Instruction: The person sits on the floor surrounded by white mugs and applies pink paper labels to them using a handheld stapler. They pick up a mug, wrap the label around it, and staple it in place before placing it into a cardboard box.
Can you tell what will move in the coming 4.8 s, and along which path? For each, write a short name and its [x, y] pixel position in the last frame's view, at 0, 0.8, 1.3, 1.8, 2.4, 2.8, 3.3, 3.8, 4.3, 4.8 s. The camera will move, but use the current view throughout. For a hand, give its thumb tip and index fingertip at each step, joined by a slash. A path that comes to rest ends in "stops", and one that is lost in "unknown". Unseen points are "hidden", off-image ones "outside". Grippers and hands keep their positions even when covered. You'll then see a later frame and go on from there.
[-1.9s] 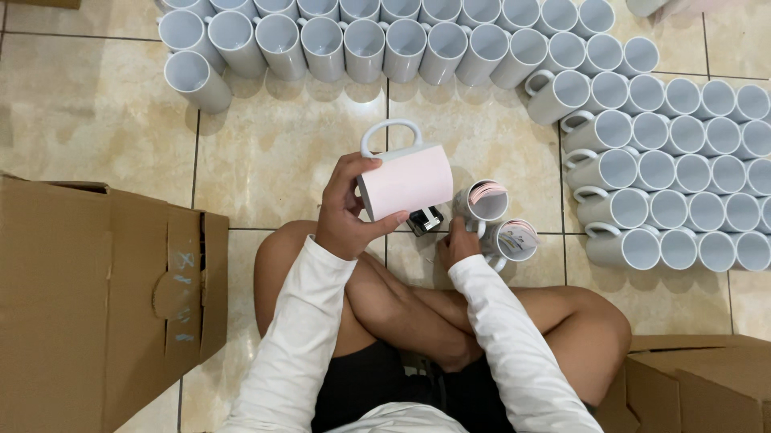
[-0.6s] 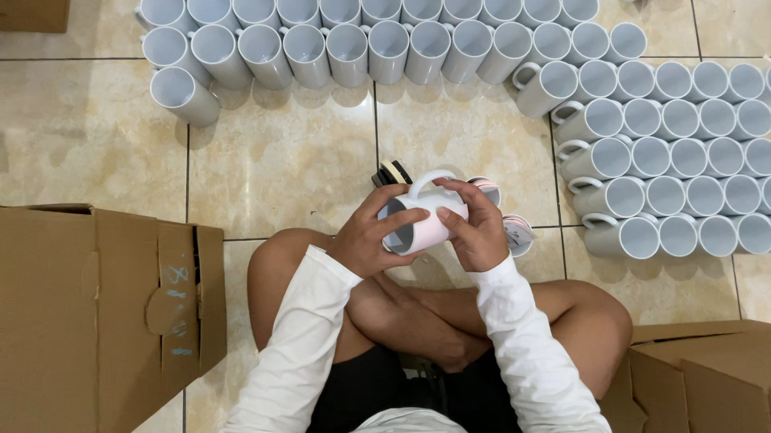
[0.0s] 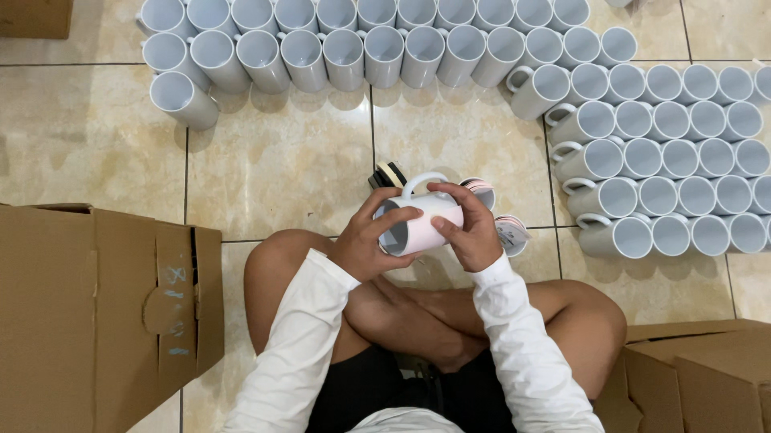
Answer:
white mug with pink label: [419, 224] [383, 184] [384, 184] [383, 183] [385, 185] [397, 188] [407, 192] [410, 196] [408, 196] [404, 191]
left hand: [417, 254]/[419, 214] [383, 212]/[351, 165] [383, 214]/[350, 165] [382, 212]/[349, 164] [385, 215]/[352, 166] [401, 217]/[369, 171] [409, 220]/[381, 175] [412, 226]/[389, 178] [408, 224]/[384, 177] [402, 212]/[376, 168]
right hand: [433, 219]/[442, 184] [415, 226]/[424, 214] [419, 218]/[421, 216] [427, 233]/[445, 227] [428, 244]/[439, 239] [425, 234]/[460, 249] [424, 220]/[456, 240] [423, 219]/[455, 235] [430, 215]/[449, 209] [409, 223]/[457, 189]

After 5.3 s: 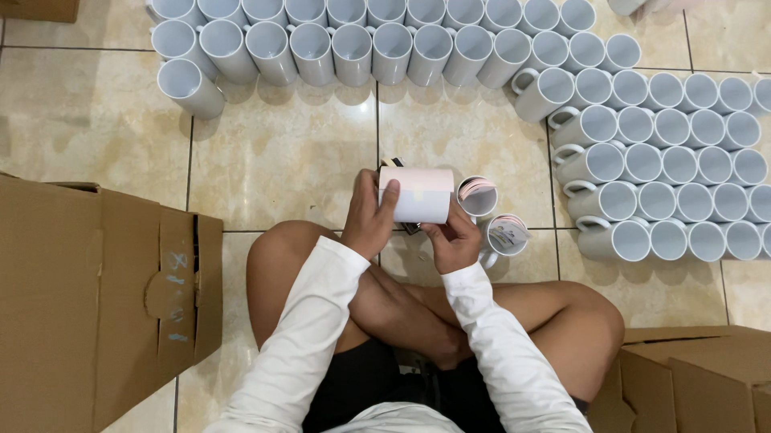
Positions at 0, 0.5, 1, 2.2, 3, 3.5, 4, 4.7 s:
white mug with pink label: [416, 196] [424, 196] [415, 196] [419, 198] [428, 209] [433, 213] [435, 216] [436, 219]
pink paper label: hidden hidden [508, 237] [422, 187] [433, 210] [438, 214] stops
left hand: [391, 180]/[383, 185] [424, 218]/[414, 214] [411, 196]/[413, 198] [424, 201]/[426, 211] [424, 226]/[427, 211] [430, 224]/[428, 211] [432, 239]/[418, 174] [430, 243]/[426, 193]
right hand: [422, 221]/[438, 198] [431, 223]/[438, 226] [524, 233]/[529, 228] [403, 233]/[410, 216] [442, 235]/[447, 198] [445, 238]/[453, 202] stops

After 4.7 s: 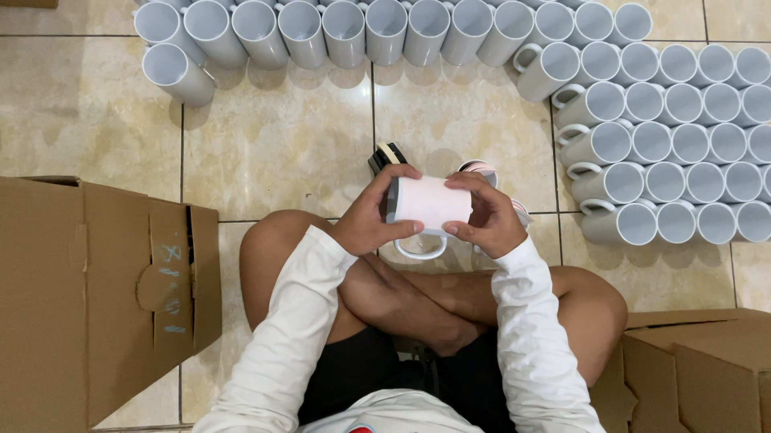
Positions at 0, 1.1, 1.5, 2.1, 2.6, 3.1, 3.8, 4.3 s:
white mug with pink label: [429, 206] [402, 174] [394, 170] [393, 169] [408, 183] [427, 206] [422, 207] [388, 172]
pink paper label: [434, 204] [405, 171] [398, 168] [396, 167] [417, 185] [436, 214] [435, 211] [397, 169]
left hand: [423, 231]/[418, 179] [400, 198]/[377, 151] [392, 195]/[366, 148] [391, 196]/[364, 146] [413, 216]/[393, 167] [422, 238]/[432, 203] [418, 237]/[427, 199] [398, 196]/[373, 154]
right hand: [444, 227]/[449, 184] [441, 202]/[437, 193] [415, 201]/[420, 203] [430, 214]/[446, 208] [453, 215]/[447, 205] [445, 198]/[444, 198] [437, 214]/[474, 160] [415, 204]/[419, 197]

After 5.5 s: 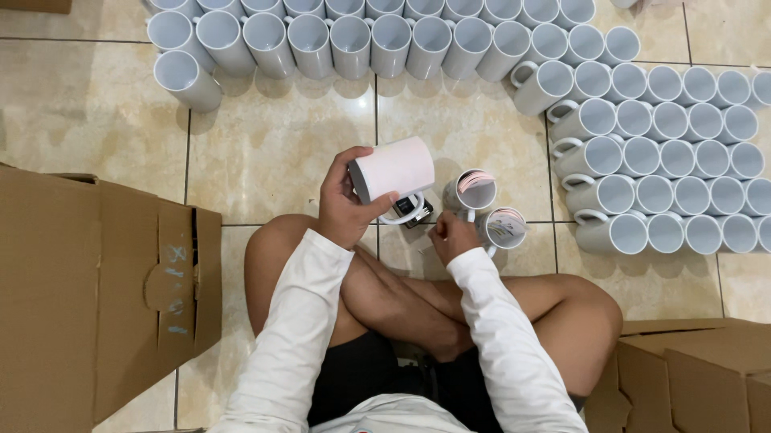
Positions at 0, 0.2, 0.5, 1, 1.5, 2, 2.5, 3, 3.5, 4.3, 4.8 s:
white mug with pink label: [392, 171] [397, 173] [408, 181] [410, 183] [407, 179] [405, 177] [409, 180] [412, 185] [414, 187] [431, 212] [550, 320]
pink paper label: [398, 170] [404, 171] [414, 178] [418, 182] [413, 177] [411, 175] [415, 178] [419, 184] [420, 186] [443, 213] hidden
left hand: [397, 198]/[368, 152] [400, 199]/[373, 153] [412, 206]/[389, 161] [417, 207]/[396, 163] [405, 202]/[383, 159] [404, 200]/[380, 156] [410, 204]/[388, 159] [414, 209]/[395, 164] [416, 211]/[398, 166] [436, 233]/[429, 175] [560, 363]/[586, 283]
right hand: [433, 232]/[442, 231] [440, 214]/[470, 229] [423, 207]/[456, 219] [423, 204]/[457, 208] [434, 205]/[446, 204] [445, 209]/[447, 207] [428, 208]/[465, 193] [422, 204]/[456, 197] [424, 200]/[450, 177] [466, 242]/[482, 205] [554, 350]/[543, 325]

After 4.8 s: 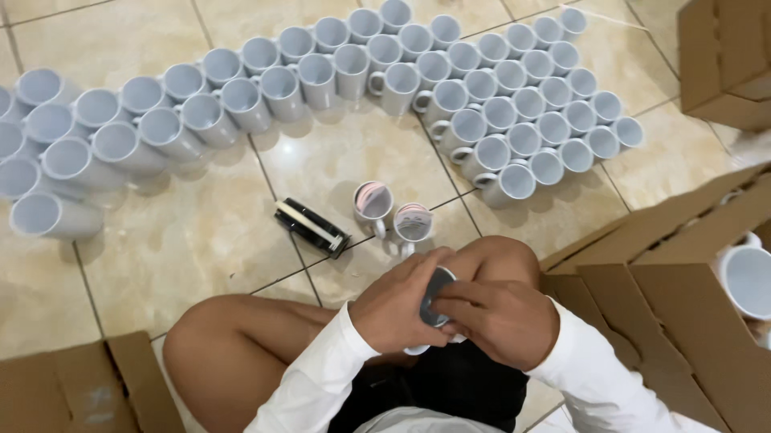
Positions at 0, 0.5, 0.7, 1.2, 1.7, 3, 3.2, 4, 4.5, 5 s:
white mug with pink label: [436, 301] [542, 301] [630, 320] outside outside outside outside outside outside outside
left hand: [455, 335]/[452, 255] [564, 354]/[580, 261] [618, 339]/[601, 235] outside/[765, 296] outside outside outside outside outside [664, 233]/[664, 211]
right hand: [450, 325]/[433, 308] [585, 335]/[563, 325] [715, 378]/[680, 354] outside outside outside outside outside outside outside

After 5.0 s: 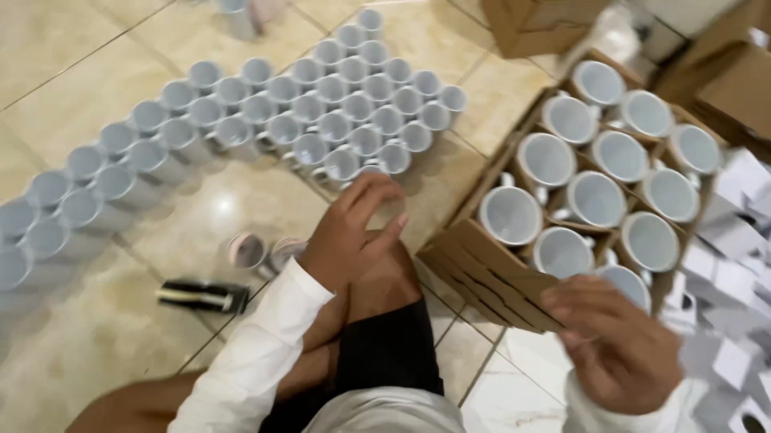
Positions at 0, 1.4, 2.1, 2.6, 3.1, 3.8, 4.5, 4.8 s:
plain white mug: hidden outside outside outside [37, 362] [220, 305] [210, 288] [203, 290]
left hand: [403, 216]/[401, 197] [200, 403]/[194, 378] [45, 378]/[28, 374] outside [78, 345]/[72, 350] [203, 298]/[205, 301] [203, 301]/[205, 290] [197, 302]/[201, 288]
right hand: [568, 336]/[560, 317] [231, 332]/[225, 325] [72, 388]/[46, 374] outside [55, 377]/[9, 346] [237, 327]/[215, 259] [227, 259]/[216, 249] [208, 308]/[206, 257]

